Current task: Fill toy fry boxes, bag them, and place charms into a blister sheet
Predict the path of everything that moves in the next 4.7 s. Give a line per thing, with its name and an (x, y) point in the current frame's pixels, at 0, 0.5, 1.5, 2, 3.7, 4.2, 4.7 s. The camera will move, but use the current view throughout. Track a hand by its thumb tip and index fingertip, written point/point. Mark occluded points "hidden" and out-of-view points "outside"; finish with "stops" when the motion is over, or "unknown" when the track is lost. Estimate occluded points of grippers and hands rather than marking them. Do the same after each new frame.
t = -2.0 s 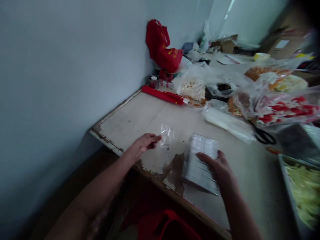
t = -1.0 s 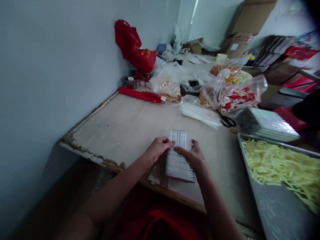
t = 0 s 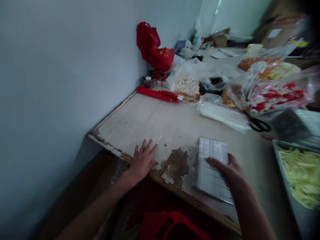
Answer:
tall stack of clear plastic trays: (214, 169) (215, 167) (230, 170) (239, 171) (246, 137) (246, 136) (249, 134)
left hand: (156, 161)/(158, 146) (218, 149)/(204, 151) (182, 178)/(182, 157) (218, 160)/(211, 157) (190, 185)/(193, 168) (243, 123)/(236, 127) (236, 118)/(227, 120)
right hand: (207, 155)/(217, 153) (213, 157)/(226, 150) unknown

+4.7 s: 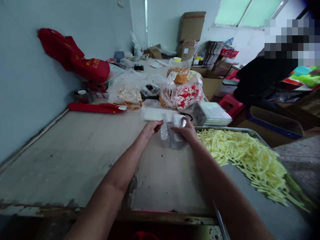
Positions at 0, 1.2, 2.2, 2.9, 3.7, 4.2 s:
tall stack of clear plastic trays: (178, 131) (179, 124) stops
thin stack of clear plastic trays: hidden (192, 185) (191, 179) stops
clear plastic blister tray: (165, 130) (169, 170) (149, 193) (148, 186) stops
left hand: (166, 120)/(161, 124) (168, 167)/(160, 167) (159, 196)/(175, 165) (163, 184)/(165, 173) (179, 158)/(177, 158) (193, 165)/(182, 162)
right hand: (172, 127)/(182, 118) (187, 181)/(194, 162) (184, 175)/(199, 155) (186, 176)/(198, 156) unknown

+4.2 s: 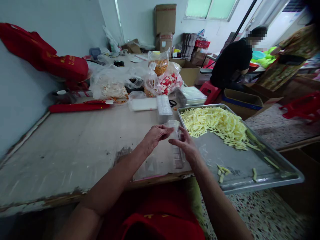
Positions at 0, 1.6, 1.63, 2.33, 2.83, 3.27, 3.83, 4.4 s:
thin stack of clear plastic trays: (174, 143) hidden hidden (187, 88) (191, 91) stops
clear plastic blister tray: (170, 133) (165, 157) stops
clear plastic blister tray: hidden (147, 111) (139, 112) (155, 123) (179, 136) (182, 143) (182, 152) (184, 153)
left hand: (175, 129)/(168, 132) (140, 105)/(136, 110) (137, 105)/(133, 109) (145, 111)/(143, 113) (171, 118)/(170, 121) (162, 161)/(162, 158) (157, 157)/(157, 158) (160, 159)/(162, 156)

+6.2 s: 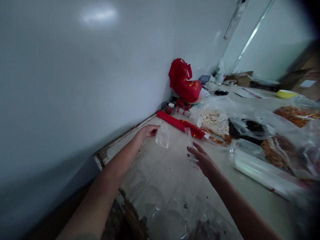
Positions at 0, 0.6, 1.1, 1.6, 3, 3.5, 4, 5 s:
thin stack of clear plastic trays: (191, 147) (183, 151) (179, 147) (173, 146) hidden hidden hidden hidden
clear plastic blister tray: (162, 135) (141, 133) (138, 143) (135, 147) hidden hidden hidden hidden
left hand: (163, 126)/(156, 129) (148, 128)/(149, 126) (155, 137)/(154, 135) (169, 134)/(167, 139) unknown
right hand: (190, 147)/(191, 142) (176, 146)/(184, 140) (175, 142)/(177, 139) (180, 144)/(180, 148) (221, 171)/(223, 161) outside outside outside

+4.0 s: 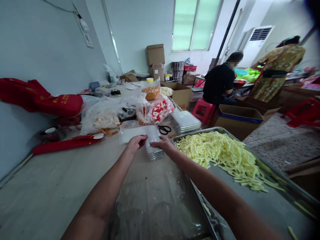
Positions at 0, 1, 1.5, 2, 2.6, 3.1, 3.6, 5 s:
tall stack of clear plastic trays: (154, 142) (144, 142) (120, 156) (108, 160) (94, 164) (81, 169) (112, 150) (131, 151)
clear plastic blister tray: hidden hidden hidden (49, 182) (34, 201) (32, 192) (32, 192) hidden
clear plastic blister tray: hidden hidden hidden hidden hidden (78, 158) (93, 163) (74, 178)
left hand: (148, 136)/(146, 136) (142, 138)/(139, 139) (124, 150)/(120, 152) (66, 163)/(57, 167) (48, 186)/(51, 183) (86, 155)/(90, 156) (91, 152)/(86, 159) (111, 151)/(107, 154)
right hand: (150, 144)/(154, 139) (183, 120)/(183, 113) (118, 162)/(125, 139) (108, 159)/(115, 154) (95, 166)/(104, 155) unknown

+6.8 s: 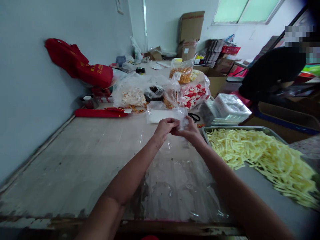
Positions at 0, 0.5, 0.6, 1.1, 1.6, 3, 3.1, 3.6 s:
tall stack of clear plastic trays: (182, 123) (198, 118) (198, 121) (199, 125) (199, 125) (195, 120) (193, 112) (195, 125)
clear plastic blister tray: (178, 125) (181, 135) (180, 137) (163, 146) (163, 146) hidden hidden hidden
left hand: (185, 121)/(180, 124) (184, 125)/(178, 130) (182, 127)/(177, 129) (147, 141)/(148, 134) (147, 142)/(145, 134) (153, 135)/(151, 133) (167, 129)/(165, 126) (187, 123)/(184, 124)
right hand: (174, 133)/(183, 118) (196, 130)/(204, 117) (195, 130)/(202, 117) (178, 151)/(179, 150) (161, 150)/(166, 150) (193, 129)/(198, 113) (190, 126)/(198, 110) (187, 137)/(193, 123)

